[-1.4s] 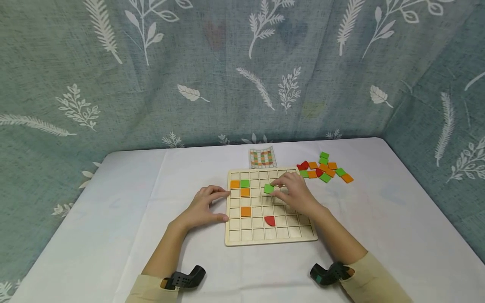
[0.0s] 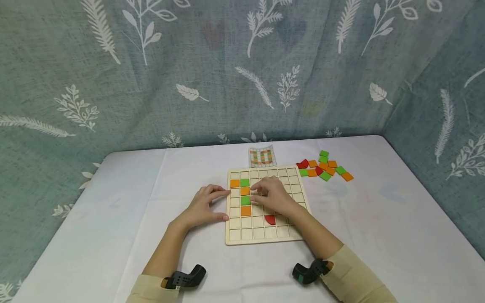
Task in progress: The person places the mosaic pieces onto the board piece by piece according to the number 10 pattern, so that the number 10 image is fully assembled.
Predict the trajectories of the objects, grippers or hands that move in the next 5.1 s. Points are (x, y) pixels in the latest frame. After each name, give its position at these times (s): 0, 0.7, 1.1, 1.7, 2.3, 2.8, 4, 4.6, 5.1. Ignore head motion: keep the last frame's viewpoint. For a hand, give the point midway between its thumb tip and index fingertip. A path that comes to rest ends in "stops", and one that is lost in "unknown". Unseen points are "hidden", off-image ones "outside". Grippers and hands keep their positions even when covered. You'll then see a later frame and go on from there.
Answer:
green square tile: (304, 173) (304, 173) (304, 173) (304, 173) (303, 173) (306, 179) (284, 186) (258, 204) (246, 219)
right hand: (241, 195) (280, 171) (295, 171) (297, 173) (295, 173) (297, 179) (275, 188) (249, 206) (237, 220)

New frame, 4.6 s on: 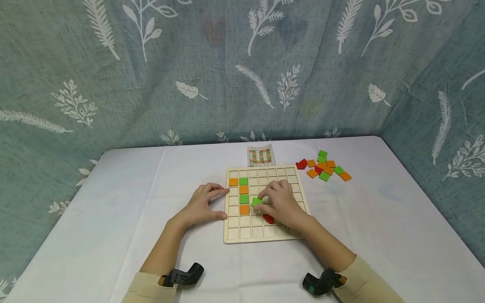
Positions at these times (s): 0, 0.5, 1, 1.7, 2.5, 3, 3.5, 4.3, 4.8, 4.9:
green square tile: (257, 203) (245, 218) stops
orange square tile: (345, 177) (345, 177) (345, 177) (345, 177) (345, 177) (345, 177) (344, 177) (309, 174) (280, 184) (274, 187)
right hand: (248, 205) (236, 219) (236, 222) (264, 188) (314, 167) (340, 174) (337, 178) (303, 176) (274, 186) (268, 189)

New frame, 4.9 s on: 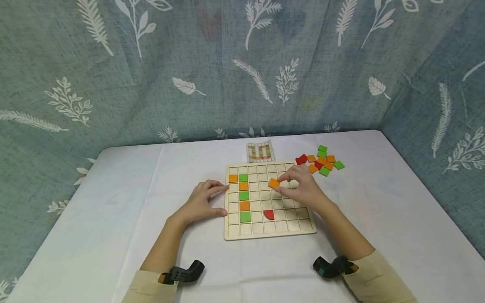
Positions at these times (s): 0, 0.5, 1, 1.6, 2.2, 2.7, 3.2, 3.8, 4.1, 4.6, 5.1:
orange square tile: (274, 183) (250, 202) (236, 216) stops
green square tile: (325, 171) (325, 171) (325, 171) (325, 171) (325, 171) (325, 171) (324, 171) (322, 174) (320, 176) (304, 180) (288, 186)
right hand: (268, 186) (244, 205) (229, 216) (230, 216) (254, 194) (281, 178) (310, 170) (315, 175) (312, 178) (297, 182) (279, 189)

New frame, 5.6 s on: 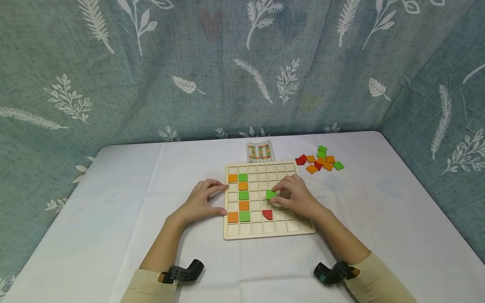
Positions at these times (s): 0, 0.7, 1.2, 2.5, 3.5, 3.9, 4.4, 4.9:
green square tile: (271, 194) (266, 203) stops
orange square tile: (311, 169) (311, 169) (311, 169) (312, 170) (308, 171) (300, 171) (286, 177) (271, 190)
right hand: (263, 197) (258, 204) (261, 199) (302, 169) (297, 171) (290, 172) (276, 178) (259, 191)

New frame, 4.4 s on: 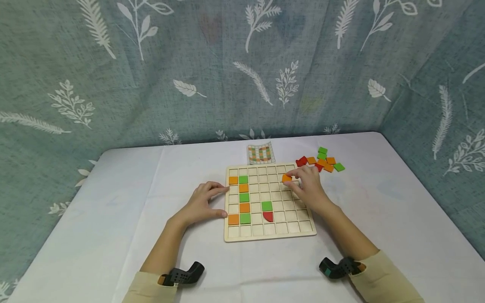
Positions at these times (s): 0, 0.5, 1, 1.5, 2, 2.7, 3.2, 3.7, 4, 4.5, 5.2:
orange square tile: (286, 178) (271, 192) (259, 213) (256, 218) stops
orange square tile: (328, 169) (328, 169) (328, 169) (328, 169) (328, 169) (328, 169) (328, 168) (328, 167) (328, 167) (329, 167) (321, 180)
right hand: (276, 179) (259, 192) (247, 214) (245, 219) (250, 209) (273, 182) (295, 168) (319, 162) (321, 167) (321, 169) (313, 180)

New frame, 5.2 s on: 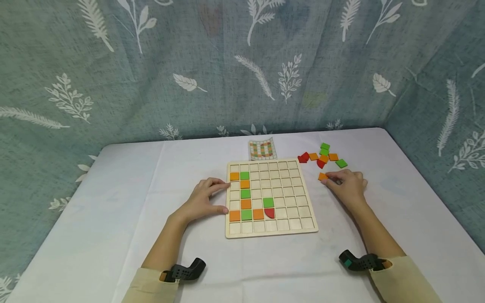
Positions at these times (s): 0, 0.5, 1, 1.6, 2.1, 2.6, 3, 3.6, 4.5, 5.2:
orange square tile: (323, 177) (312, 182) (296, 193) (283, 208) (281, 213) stops
right hand: (316, 177) (304, 184) (288, 195) (274, 210) (273, 214) (275, 208) (283, 190) (312, 163) (312, 164) (310, 169)

